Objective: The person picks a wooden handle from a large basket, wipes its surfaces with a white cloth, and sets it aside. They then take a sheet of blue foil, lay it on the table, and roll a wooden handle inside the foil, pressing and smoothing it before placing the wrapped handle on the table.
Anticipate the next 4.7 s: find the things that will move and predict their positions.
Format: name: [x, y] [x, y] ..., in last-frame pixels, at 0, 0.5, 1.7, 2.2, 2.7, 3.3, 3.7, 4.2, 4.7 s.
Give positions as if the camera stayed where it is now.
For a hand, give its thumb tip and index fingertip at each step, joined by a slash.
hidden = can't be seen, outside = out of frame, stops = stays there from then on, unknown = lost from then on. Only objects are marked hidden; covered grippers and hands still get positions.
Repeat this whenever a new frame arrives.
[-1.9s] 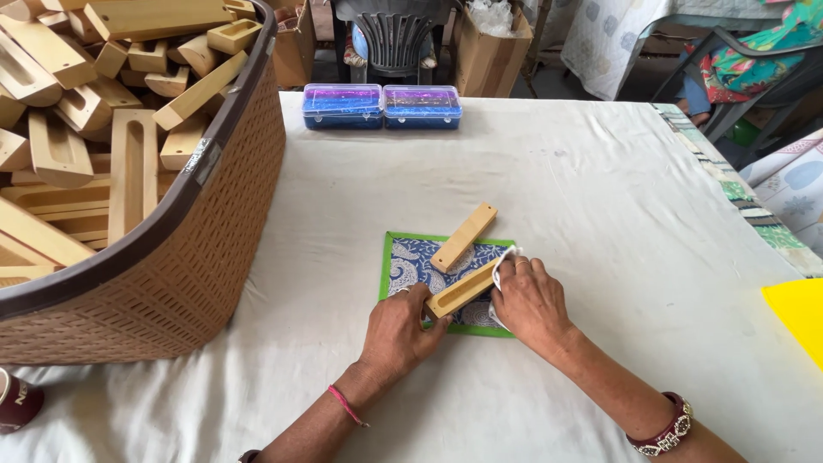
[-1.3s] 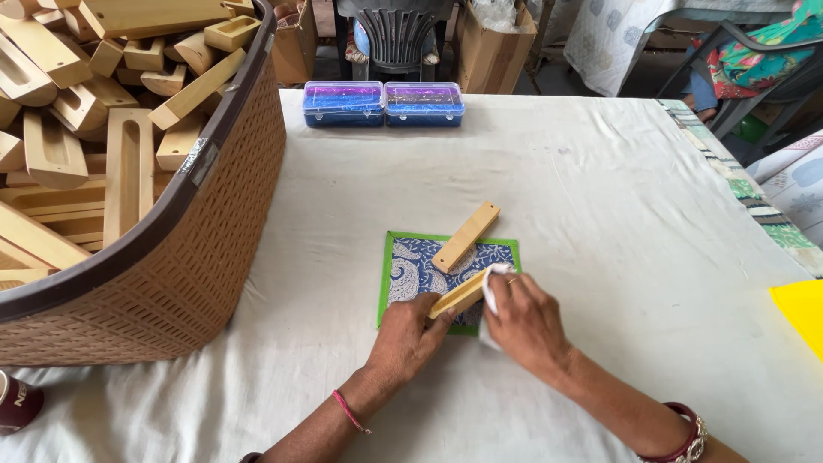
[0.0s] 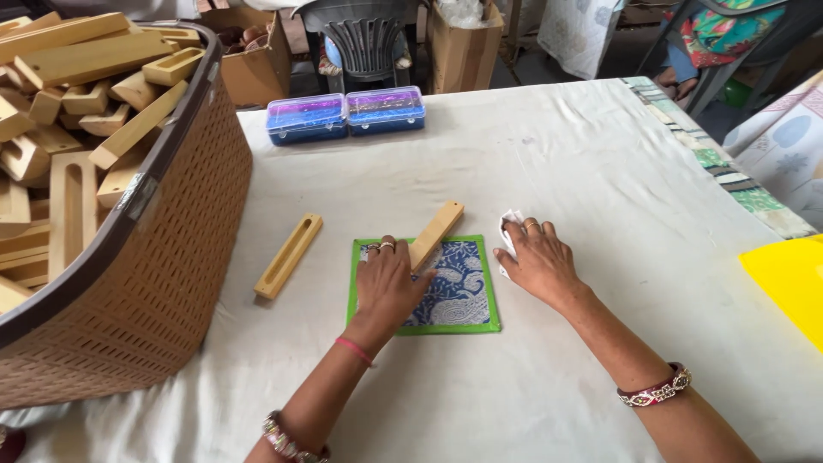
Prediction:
slotted wooden handle: [433, 235] [457, 273] [450, 285] [451, 284] [449, 284] [436, 270] [468, 254] [452, 271] [454, 273]
white cloth: [511, 239] [424, 272] [481, 248] [488, 242] [471, 254] [461, 247] [431, 275] [484, 233] [492, 235]
left hand: [432, 275]/[402, 256] [425, 316]/[412, 293] [432, 320]/[409, 305] [434, 321]/[410, 306] [432, 320]/[409, 304] [421, 282]/[421, 270] [428, 306]/[430, 293] [430, 297]/[426, 290] [430, 299]/[428, 281]
right hand: [500, 253]/[509, 229] [452, 301]/[431, 270] [492, 281]/[474, 257] [495, 274]/[481, 255] [485, 284]/[472, 268] [478, 284]/[458, 256] [454, 302]/[432, 282] [490, 267]/[470, 245] [498, 264]/[476, 235]

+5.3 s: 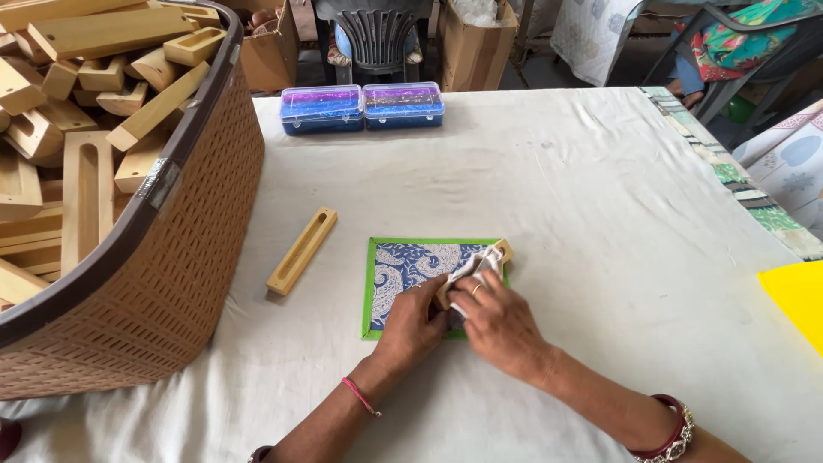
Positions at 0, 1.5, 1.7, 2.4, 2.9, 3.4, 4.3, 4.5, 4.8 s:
white cloth: [473, 273] [473, 282] [456, 273] [467, 274] [508, 250] [483, 265] [501, 239] [472, 270] [477, 264]
left hand: [444, 313]/[447, 274] [451, 314]/[450, 278] [448, 314]/[444, 295] [448, 310]/[441, 300] [453, 307]/[443, 299] [450, 303]/[438, 304] [452, 299]/[446, 279] [448, 298]/[438, 302] [448, 302]/[441, 301]
right hand: [474, 308]/[459, 292] [482, 302]/[463, 290] [472, 306]/[451, 287] [478, 309]/[458, 280] [510, 281]/[497, 257] [486, 297]/[475, 272] [495, 277]/[491, 251] [474, 299]/[460, 273] [477, 295]/[465, 253]

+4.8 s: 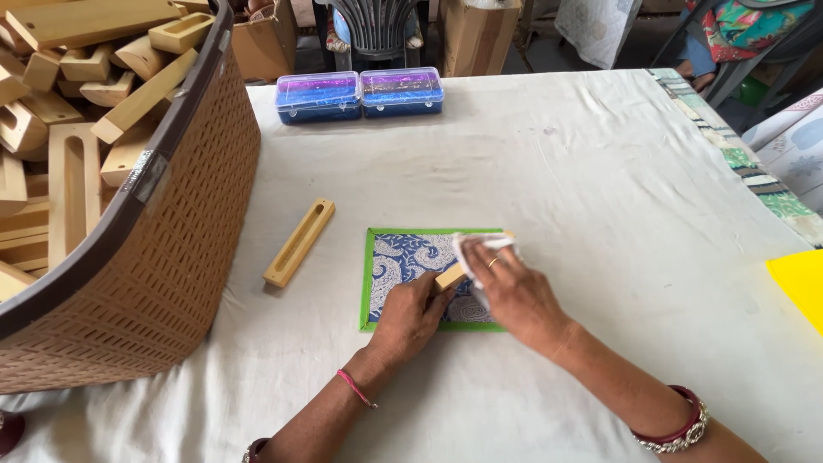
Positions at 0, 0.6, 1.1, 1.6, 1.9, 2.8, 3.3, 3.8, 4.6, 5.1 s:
slotted wooden handle: [463, 269] [475, 261] [457, 268] [464, 266] [473, 260] [483, 256] [482, 259] [471, 278] [483, 262] [483, 263]
white cloth: [478, 253] [474, 259] [497, 249] [495, 255] [476, 277] [465, 280] [467, 285] [502, 260] [469, 289] [473, 285]
left hand: [448, 292]/[442, 291] [450, 293]/[441, 297] [437, 276]/[434, 266] [452, 297]/[444, 264] [447, 298]/[444, 266] [441, 305]/[447, 273] [445, 307]/[449, 275] [457, 308]/[450, 278] [446, 310]/[448, 282] [452, 306]/[448, 286]
right hand: [478, 285]/[466, 243] [473, 291]/[457, 253] [508, 271]/[492, 251] [501, 274]/[492, 240] [478, 299]/[467, 263] [473, 297]/[461, 263] [472, 304]/[455, 274] [508, 278]/[500, 251] [483, 297]/[465, 272] [482, 296]/[467, 265]

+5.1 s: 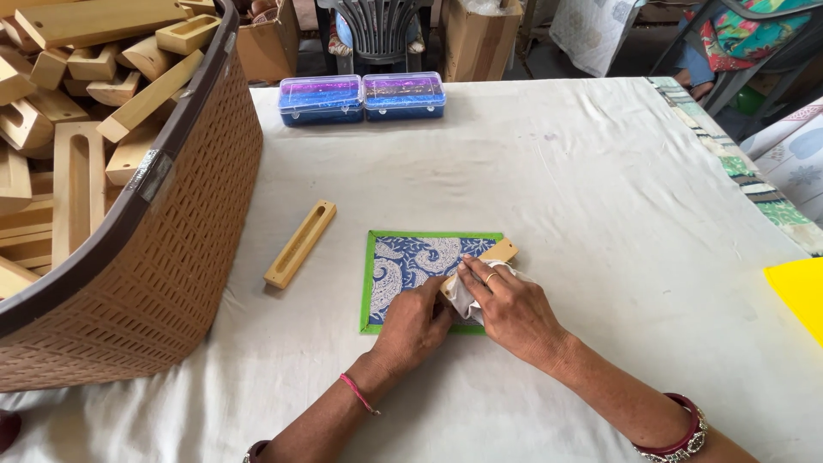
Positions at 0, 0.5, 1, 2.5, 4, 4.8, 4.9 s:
slotted wooden handle: [481, 265] [484, 263] [470, 273] [461, 264] [466, 261] [466, 271] [470, 271]
white cloth: [471, 287] [467, 290] [520, 271] [507, 247] [498, 258] [509, 245] [514, 247]
left hand: [451, 308]/[446, 288] [444, 313]/[443, 292] [456, 299]/[443, 271] [449, 291]/[437, 260] [442, 290]/[441, 266] [450, 287]/[445, 275] [448, 285]/[445, 272]
right hand: [480, 299]/[465, 267] [473, 305]/[457, 280] [522, 263]/[513, 239] [513, 266]/[507, 243] [504, 278]/[487, 267] [513, 271]/[498, 245] [522, 269]/[508, 247]

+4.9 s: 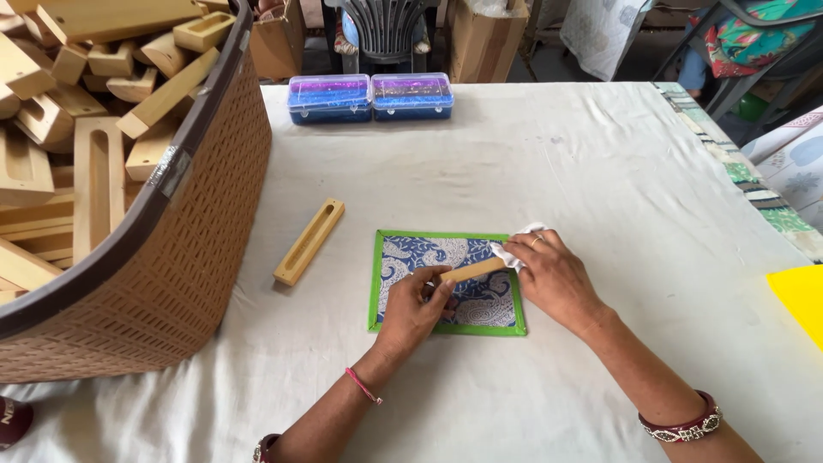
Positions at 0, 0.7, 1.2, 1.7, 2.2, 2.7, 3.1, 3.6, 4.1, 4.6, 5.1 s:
slotted wooden handle: [475, 270] [471, 271] [498, 268] [457, 265] [439, 274] [429, 269] [411, 252] [393, 257] [407, 265] [408, 262] [467, 248]
white cloth: [517, 247] [510, 261] [453, 258] [504, 274] [511, 268] [432, 263] [437, 254] [448, 272] [438, 293] [473, 306] [441, 249]
left hand: [453, 283]/[449, 271] [447, 283]/[430, 253] [442, 290]/[435, 241] [438, 272]/[427, 254] [451, 283]/[438, 241] [451, 314]/[448, 291] [434, 266]/[422, 238] [378, 240]/[371, 226] [410, 259]/[427, 230] [377, 237]/[394, 233] [419, 269]/[416, 252]
right hand: [525, 268]/[511, 247] [503, 272]/[498, 244] [449, 292]/[440, 259] [497, 284]/[492, 252] [497, 272]/[501, 245] [421, 281]/[430, 253] [435, 257]/[435, 234] [435, 280]/[441, 254] [428, 284]/[426, 265] [456, 292]/[444, 277] [445, 281]/[425, 254]

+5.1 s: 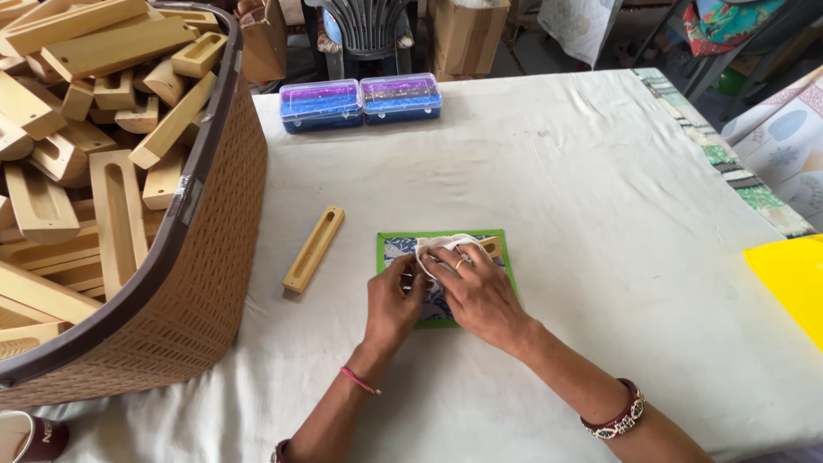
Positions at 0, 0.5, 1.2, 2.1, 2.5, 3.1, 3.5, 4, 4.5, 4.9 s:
slotted wooden handle: [314, 250] [314, 250] [314, 250] [314, 250] [314, 250] [314, 250] [324, 235] [449, 198] [495, 230] [444, 245]
slotted wooden handle: [469, 250] [435, 256] [336, 249] [351, 245] [351, 249] [348, 251] [338, 257] [347, 239] [452, 256] [446, 261]
white cloth: [446, 253] [549, 252] [560, 235] [573, 230] [595, 234] [645, 245] stops
left hand: [426, 272]/[422, 255] [401, 261]/[402, 254] [301, 261]/[300, 264] [348, 264]/[321, 225] [297, 245]/[293, 238] [284, 247]/[294, 240] [285, 244]/[290, 239] [329, 267]/[316, 252] [407, 272]/[399, 245] [407, 274]/[397, 244]
right hand: [450, 282]/[431, 258] [543, 238]/[546, 222] [561, 234]/[565, 222] [574, 224]/[577, 212] [599, 231]/[602, 208] [429, 220]/[421, 206] [349, 240]/[333, 222] [457, 216]/[462, 197] [509, 249]/[508, 222] [463, 261]/[452, 234]

